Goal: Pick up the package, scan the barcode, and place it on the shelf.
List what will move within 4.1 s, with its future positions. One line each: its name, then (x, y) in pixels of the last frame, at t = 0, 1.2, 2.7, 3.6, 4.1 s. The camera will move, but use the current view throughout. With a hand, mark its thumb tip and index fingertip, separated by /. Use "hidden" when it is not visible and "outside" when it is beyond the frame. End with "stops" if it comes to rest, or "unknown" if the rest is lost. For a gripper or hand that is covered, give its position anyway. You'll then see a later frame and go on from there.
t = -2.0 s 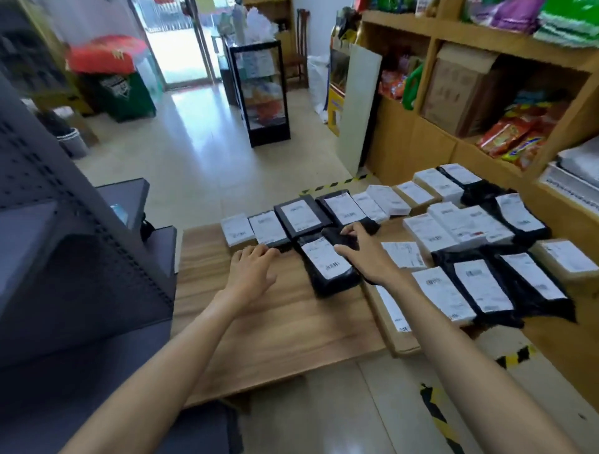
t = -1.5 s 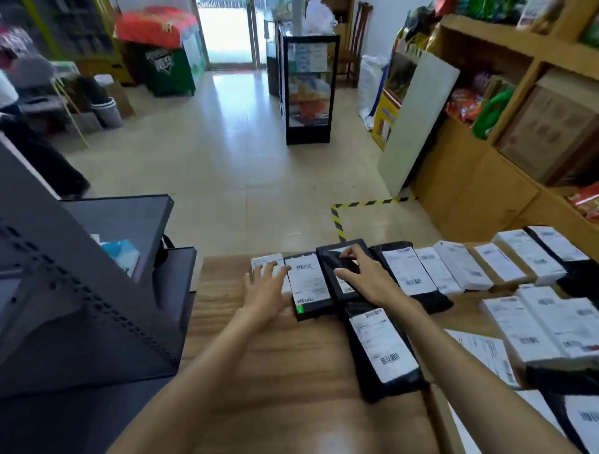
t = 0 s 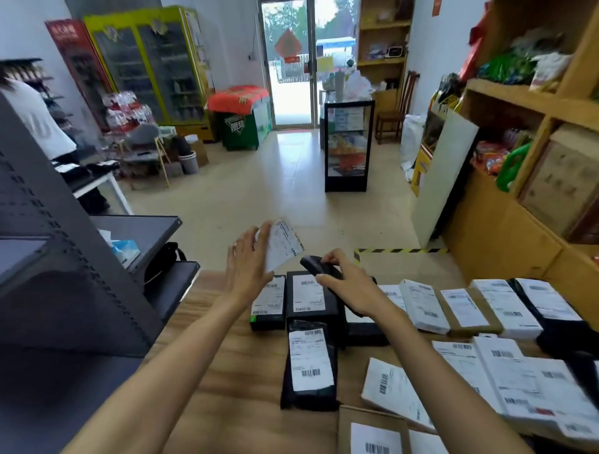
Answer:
black handheld barcode scanner: (321, 269) (313, 302) outside outside outside
small cardboard box with white label: (280, 245) (269, 274) outside outside outside
left hand: (272, 277)/(265, 225) (261, 316)/(250, 257) outside outside outside
right hand: (317, 277)/(322, 265) (313, 310)/(317, 297) outside outside outside

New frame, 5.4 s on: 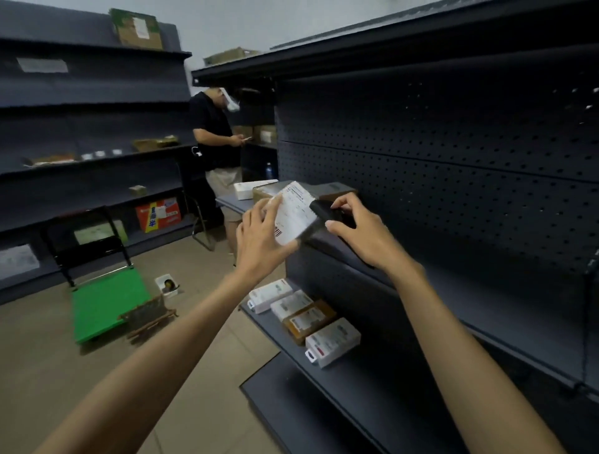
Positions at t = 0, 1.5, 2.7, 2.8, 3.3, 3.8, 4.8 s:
black handheld barcode scanner: (332, 215) (493, 345) hidden hidden hidden hidden hidden
small cardboard box with white label: (293, 213) (328, 204) hidden hidden hidden hidden hidden
left hand: (300, 239)/(279, 195) (462, 315)/(490, 288) unknown
right hand: (328, 220)/(332, 207) (475, 344)/(504, 346) unknown

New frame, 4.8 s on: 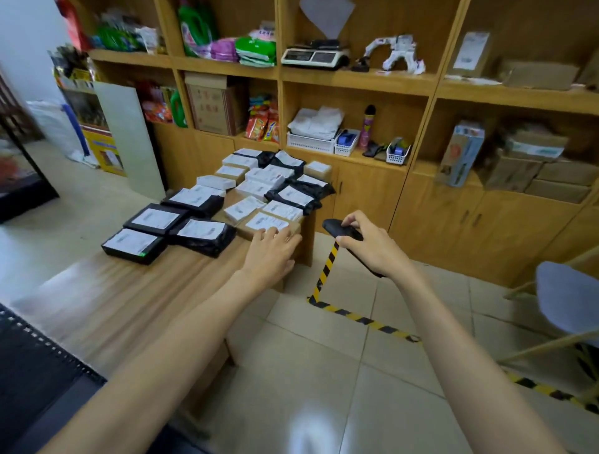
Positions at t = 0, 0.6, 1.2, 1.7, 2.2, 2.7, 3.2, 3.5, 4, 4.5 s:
black handheld barcode scanner: (343, 232) (288, 188) (234, 196) (217, 198) (204, 207) (207, 200) (226, 181) (232, 181) (227, 193) (223, 275)
black plastic mailer bag with white label: (202, 234) (202, 234) (202, 234) (211, 240) (215, 251) (179, 236) (183, 207) (186, 208) (190, 237) (214, 361)
left hand: (292, 263)/(296, 234) (258, 224)/(254, 210) (214, 227)/(204, 227) (188, 233)/(198, 213) (195, 257)/(191, 231) (163, 241)/(150, 221) (174, 220)/(155, 190) (180, 222)/(159, 192) (204, 251)/(165, 235) (256, 355)/(207, 394)
right hand: (338, 234)/(343, 223) (288, 191)/(288, 186) (233, 198)/(234, 195) (217, 199)/(218, 197) (204, 209)/(204, 207) (208, 200)/(206, 200) (228, 182)/(222, 180) (235, 184)/(229, 181) (229, 195)/(223, 193) (230, 278)/(219, 275)

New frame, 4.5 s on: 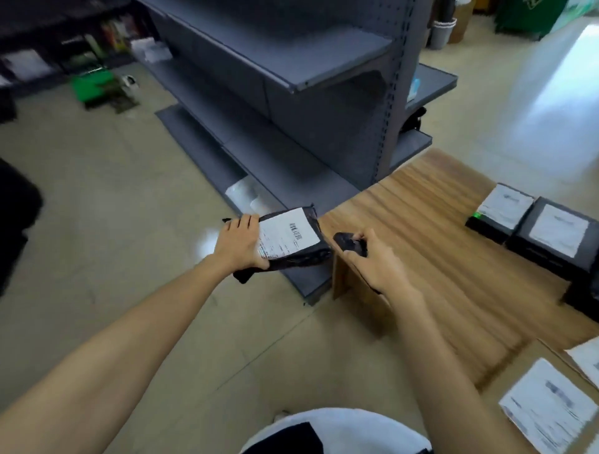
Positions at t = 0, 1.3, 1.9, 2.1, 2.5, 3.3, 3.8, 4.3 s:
black handheld barcode scanner: (352, 245) (101, 151) (66, 113) (59, 104) (59, 86) (93, 46) (119, 52) (137, 48)
black plastic mailer bag with white label: (285, 238) (75, 177) (41, 131) (35, 119) (39, 99) (78, 53) (118, 51) (141, 50)
left hand: (270, 267)/(255, 222) (79, 195)/(45, 182) (39, 144)/(17, 131) (32, 131)/(14, 119) (36, 109)/(20, 98) (73, 60)/(67, 49) (111, 57)/(116, 45) (136, 53)/(143, 46)
right hand: (346, 251)/(355, 242) (100, 154)/(105, 149) (63, 115)/(69, 113) (56, 106)/(62, 102) (56, 87)/(62, 86) (88, 47)/(94, 47) (115, 51)/(122, 53) (134, 46)/(142, 48)

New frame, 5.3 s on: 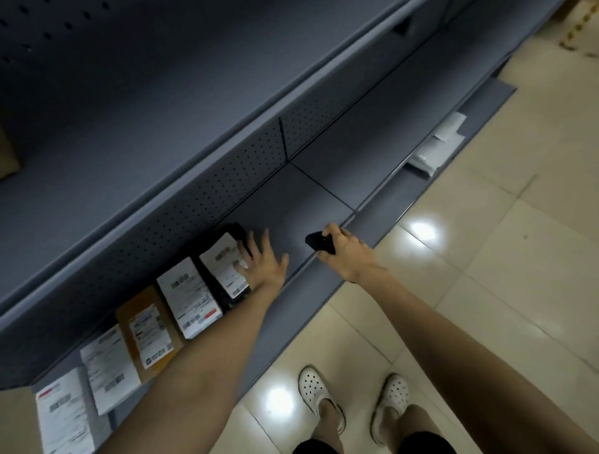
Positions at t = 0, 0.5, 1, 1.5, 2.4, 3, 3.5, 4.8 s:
black handheld barcode scanner: (322, 243) outside outside outside outside outside outside outside
left hand: (285, 256)/(263, 231) (501, 217)/(508, 180) outside outside outside outside outside outside
right hand: (318, 251)/(325, 235) outside outside outside outside outside outside outside

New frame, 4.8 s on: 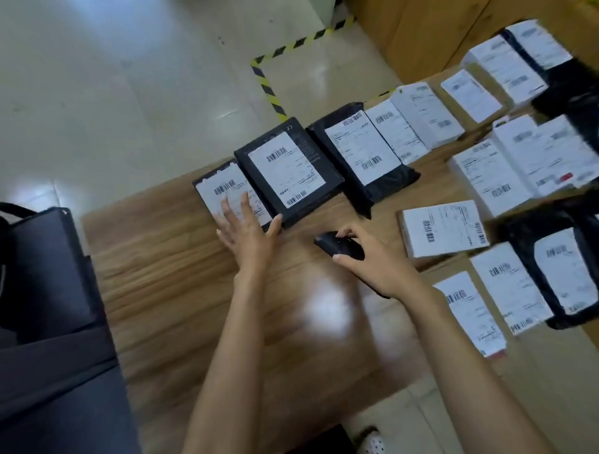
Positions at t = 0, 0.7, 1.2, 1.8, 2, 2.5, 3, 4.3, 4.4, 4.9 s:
black handheld barcode scanner: (340, 246) (359, 261) (436, 288) (481, 297) (492, 284) (464, 294) (357, 450) hidden hidden hidden
slim black box with white label and green sticker: (232, 198) (233, 244) (281, 288) (312, 275) (321, 268) (325, 301) outside hidden hidden hidden
left hand: (278, 216)/(246, 196) (288, 258)/(248, 233) (336, 321)/(281, 289) (361, 332)/(330, 299) (364, 326)/(338, 293) (383, 336)/(339, 319) outside unknown
right hand: (335, 255)/(339, 239) (356, 270)/(353, 251) (439, 303)/(427, 278) (483, 312)/(472, 287) (492, 299)/(485, 276) (465, 311)/(454, 285) outside/(346, 444) unknown

